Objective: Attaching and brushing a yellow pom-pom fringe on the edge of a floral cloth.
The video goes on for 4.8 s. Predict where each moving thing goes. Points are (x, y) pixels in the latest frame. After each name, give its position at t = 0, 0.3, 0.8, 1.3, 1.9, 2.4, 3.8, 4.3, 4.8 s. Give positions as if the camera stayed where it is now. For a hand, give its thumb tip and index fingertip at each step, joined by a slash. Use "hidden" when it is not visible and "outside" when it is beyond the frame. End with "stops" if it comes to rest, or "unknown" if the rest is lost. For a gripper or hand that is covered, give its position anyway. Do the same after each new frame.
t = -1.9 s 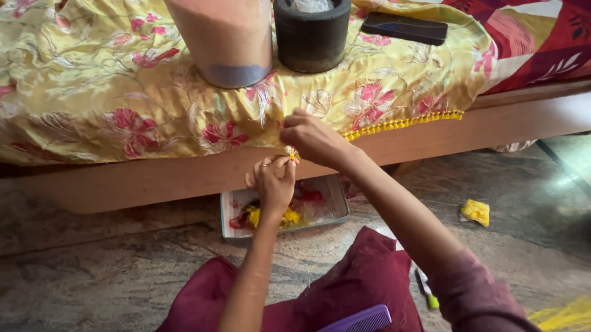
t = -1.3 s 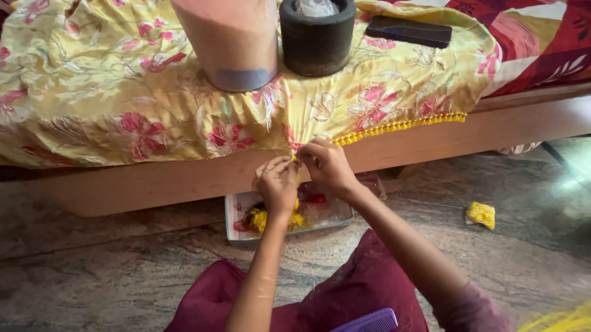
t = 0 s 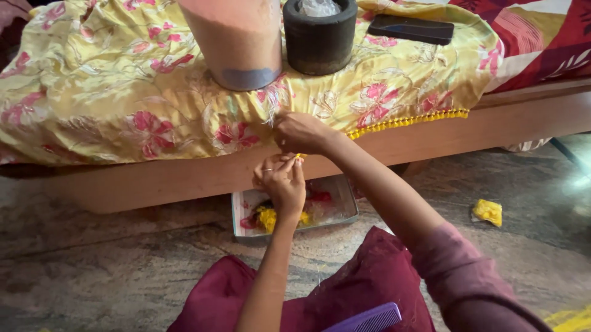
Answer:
yellow thread bundle on a needle: (300, 158) (303, 153) (305, 182) hidden hidden (312, 183) (315, 174) (313, 177) (315, 188)
left hand: (299, 161)/(297, 158) (301, 157)/(298, 155) (301, 154)/(304, 152) (304, 154)/(305, 154) (306, 154)/(304, 152) (307, 154)/(311, 152) (316, 154)/(316, 158) (312, 150)/(313, 150) (315, 165)/(314, 155)
right hand: (279, 143)/(288, 146) (300, 138)/(296, 136) (306, 156)/(303, 151) (327, 164)/(324, 159) (292, 144)/(294, 142) (316, 159)/(313, 152) (320, 148)/(316, 150) stops

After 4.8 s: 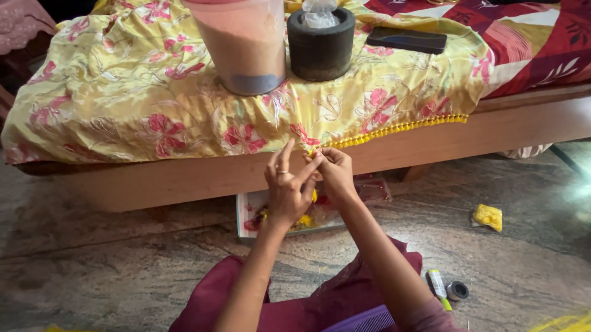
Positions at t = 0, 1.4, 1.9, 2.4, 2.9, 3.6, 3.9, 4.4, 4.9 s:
yellow thread bundle on a needle: (314, 192) (306, 178) (307, 183) (306, 183) (308, 180) (310, 178) (311, 177) (312, 178) (315, 180)
left hand: (313, 170)/(312, 160) (301, 155)/(298, 153) (298, 152)/(299, 153) (295, 152)/(293, 152) (308, 157)/(307, 154) (310, 152)/(305, 150) (304, 153)/(303, 152) (305, 152)/(304, 150) (298, 145)/(309, 153)
right hand: (316, 153)/(313, 154) (311, 155)/(311, 149) (305, 160)/(307, 152) (313, 158)/(313, 157) (318, 157)/(318, 157) (315, 154)/(313, 148) (321, 157)/(322, 152) (316, 157)/(317, 157) (321, 150)/(323, 149)

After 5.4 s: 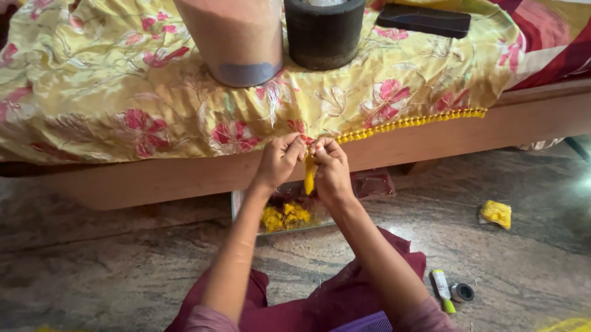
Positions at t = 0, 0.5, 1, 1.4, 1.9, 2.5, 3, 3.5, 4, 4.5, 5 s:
black-handled scissors: hidden hidden outside outside (367, 229) (351, 201) (349, 200) (357, 227) (364, 226) (377, 187) (378, 173)
yellow thread bundle on a needle: (309, 173) (309, 156) (305, 162) (302, 151) (306, 156) (299, 178) (305, 170) (300, 162) (305, 175) (303, 183) (299, 192)
left hand: (305, 141)/(304, 157) (309, 154)/(298, 143) (297, 139)/(295, 142) (293, 140)/(290, 138) (290, 143)/(290, 142) (284, 150)/(285, 151) (287, 151)/(288, 153) (289, 149)/(290, 144) (295, 153)/(300, 153) (301, 159)/(309, 161) (301, 162)/(310, 165)
right hand: (314, 148)/(317, 147) (361, 283)/(360, 276) outside outside (387, 266)/(393, 272) (369, 221)/(376, 232) (358, 227)/(369, 232) (370, 256)/(381, 261) (380, 257)/(388, 261) (397, 225)/(419, 215) (397, 208)/(422, 192)

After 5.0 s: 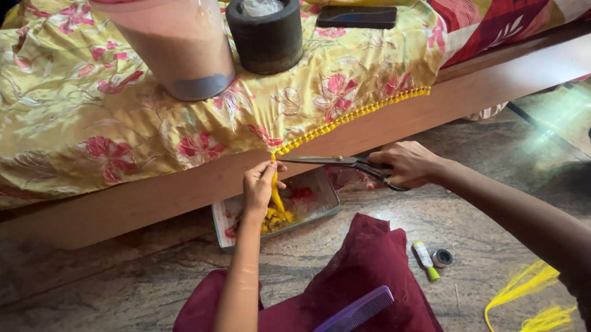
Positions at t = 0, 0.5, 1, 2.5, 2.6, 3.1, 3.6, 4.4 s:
black-handled scissors: (346, 161) (335, 159) (335, 161) hidden hidden hidden hidden hidden
yellow thread bundle on a needle: (276, 192) (275, 192) (276, 186) (271, 189) (276, 191) (308, 230) (358, 257) (348, 251)
left hand: (273, 163)/(283, 164) (274, 163)/(285, 163) (275, 163)/(285, 164) (268, 172)/(277, 172) (270, 173)/(280, 173) (251, 200)/(257, 202) (244, 204)/(240, 206) (265, 138)/(276, 141)
right hand: (368, 190)/(389, 172) (361, 183)/(377, 168) (361, 186)/(378, 167) unknown

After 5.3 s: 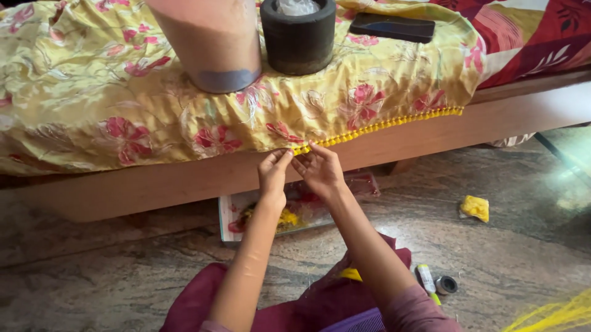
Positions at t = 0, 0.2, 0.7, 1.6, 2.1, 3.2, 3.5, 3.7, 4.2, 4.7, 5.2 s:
yellow thread bundle on a needle: (351, 274) (351, 274) (351, 274) (351, 274) (351, 274) (351, 274) (363, 272) (366, 274) (336, 227) (281, 201) (295, 194)
left hand: (290, 152)/(291, 151) (289, 151)/(290, 149) (288, 152)/(288, 151) (290, 151)/(291, 151) (284, 140)/(294, 136) (288, 148)/(289, 141) (276, 142)/(279, 140) (272, 143)/(275, 141) (281, 146)/(280, 146) (276, 146)/(274, 146) (275, 146)/(271, 145)
right hand: (312, 143)/(304, 142) (313, 143)/(305, 142) (310, 145)/(308, 145) (300, 153)/(299, 156) (336, 134)/(327, 133) (392, 269)/(393, 262) (400, 297)/(392, 290) (398, 296)/(389, 289) (332, 211)/(326, 203) (287, 166)/(285, 164) (287, 164)/(285, 161)

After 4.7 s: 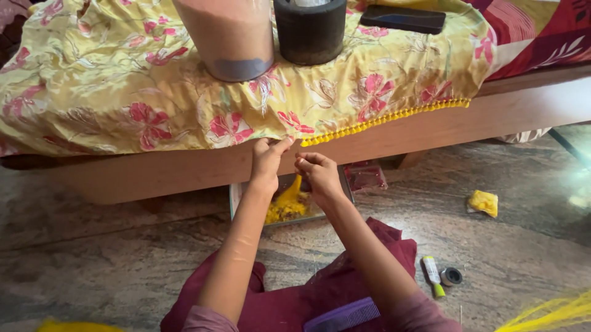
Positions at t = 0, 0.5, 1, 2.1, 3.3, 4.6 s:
yellow thread bundle on a needle: (293, 191) (306, 185) (302, 187) (300, 158) (306, 166) (305, 164)
left hand: (289, 138)/(287, 138) (288, 138)/(284, 137) (288, 138)/(283, 137) (292, 140)/(287, 134) (300, 147)/(301, 131) (290, 148)/(304, 142)
right hand: (299, 159)/(298, 157) (299, 157)/(297, 154) (298, 154)/(296, 152) (312, 156)/(317, 148) (310, 131)/(310, 127) (318, 93)/(316, 94)

